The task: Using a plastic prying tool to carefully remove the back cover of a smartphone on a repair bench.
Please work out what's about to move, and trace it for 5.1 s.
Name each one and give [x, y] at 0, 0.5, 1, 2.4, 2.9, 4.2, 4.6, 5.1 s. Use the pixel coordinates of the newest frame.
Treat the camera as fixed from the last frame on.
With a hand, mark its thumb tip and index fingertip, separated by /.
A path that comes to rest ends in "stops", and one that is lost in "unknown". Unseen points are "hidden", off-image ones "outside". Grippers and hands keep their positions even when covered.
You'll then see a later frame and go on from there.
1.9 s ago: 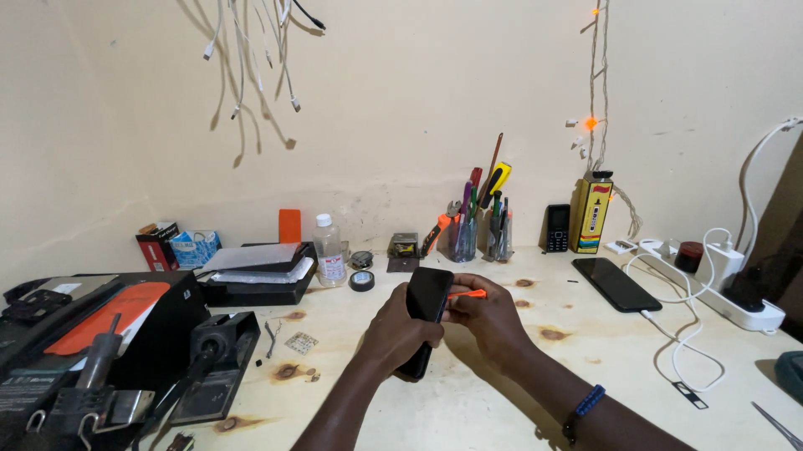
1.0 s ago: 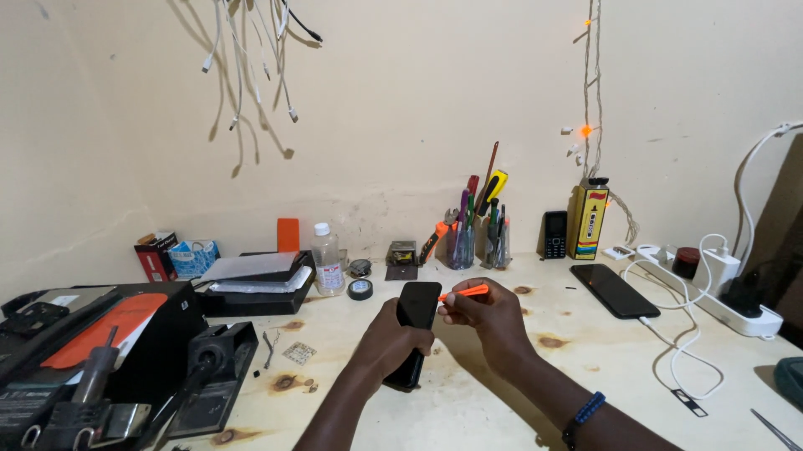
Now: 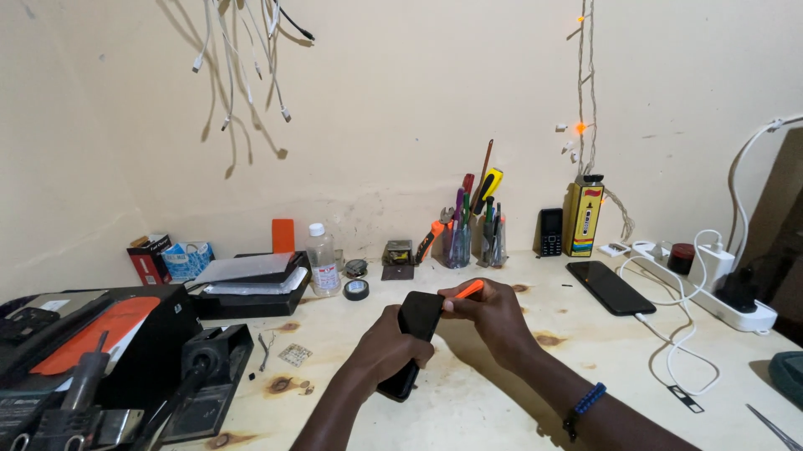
black smartphone: [410, 343] [410, 345] [407, 344] [408, 325] [409, 318] [400, 318] [406, 319] [409, 322]
orange prying tool: [464, 292] [466, 290] [462, 297] [473, 297] [464, 292] [439, 274] [445, 273] [448, 272]
left hand: [423, 357]/[413, 320] [422, 360]/[421, 341] [422, 356]/[417, 340] [424, 340]/[417, 306] [425, 337]/[417, 295] [423, 330]/[390, 301] [429, 339]/[382, 288] [433, 340]/[387, 290]
right hand: [444, 302]/[447, 298] [446, 297]/[447, 297] [441, 306]/[443, 306] [454, 298]/[454, 298] [447, 296]/[461, 283] [423, 285]/[438, 276] [428, 282]/[441, 269] [430, 282]/[443, 269]

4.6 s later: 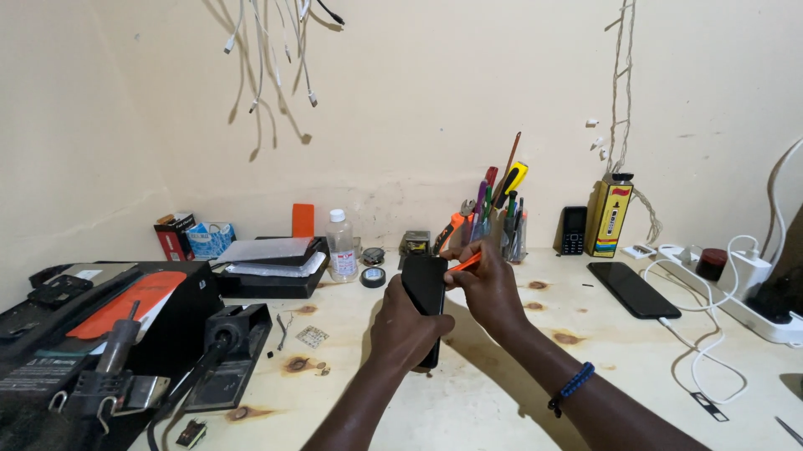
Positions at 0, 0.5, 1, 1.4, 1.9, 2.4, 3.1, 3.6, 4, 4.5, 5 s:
orange prying tool: [464, 264] [468, 263] [467, 256] [471, 251] [468, 250] [470, 253] [478, 243] [472, 245] [474, 250] [471, 250] [469, 254]
left hand: [447, 328]/[400, 276] [451, 330]/[405, 278] [442, 321]/[422, 295] [443, 319]/[429, 291] [441, 320]/[421, 284] [447, 325]/[420, 287] [449, 330]/[428, 283] [450, 327]/[411, 276] [448, 331]/[409, 275] [446, 329]/[403, 277] [442, 323]/[417, 293]
right hand: [447, 273]/[461, 261] [449, 272]/[463, 261] [450, 266]/[466, 258] [454, 259]/[471, 254] [452, 257]/[464, 252] [459, 262]/[471, 253] [458, 250]/[477, 243] [452, 252]/[463, 242] [459, 250]/[467, 244] [452, 258]/[464, 248] [451, 262]/[463, 257]

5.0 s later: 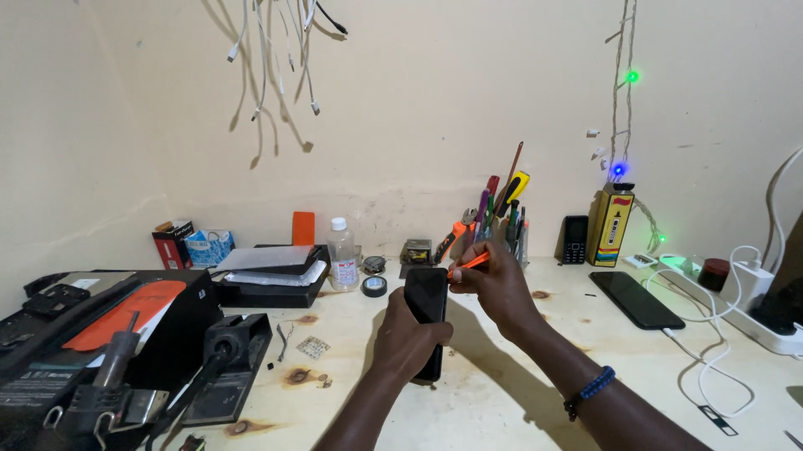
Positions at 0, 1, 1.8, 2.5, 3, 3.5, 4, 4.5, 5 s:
left hand: [445, 334]/[419, 303] [456, 343]/[419, 300] [454, 349]/[422, 301] [448, 341]/[417, 286] [448, 330]/[412, 279] [443, 331]/[412, 289] [458, 340]/[419, 294] [452, 345]/[407, 280] [449, 356]/[411, 281]

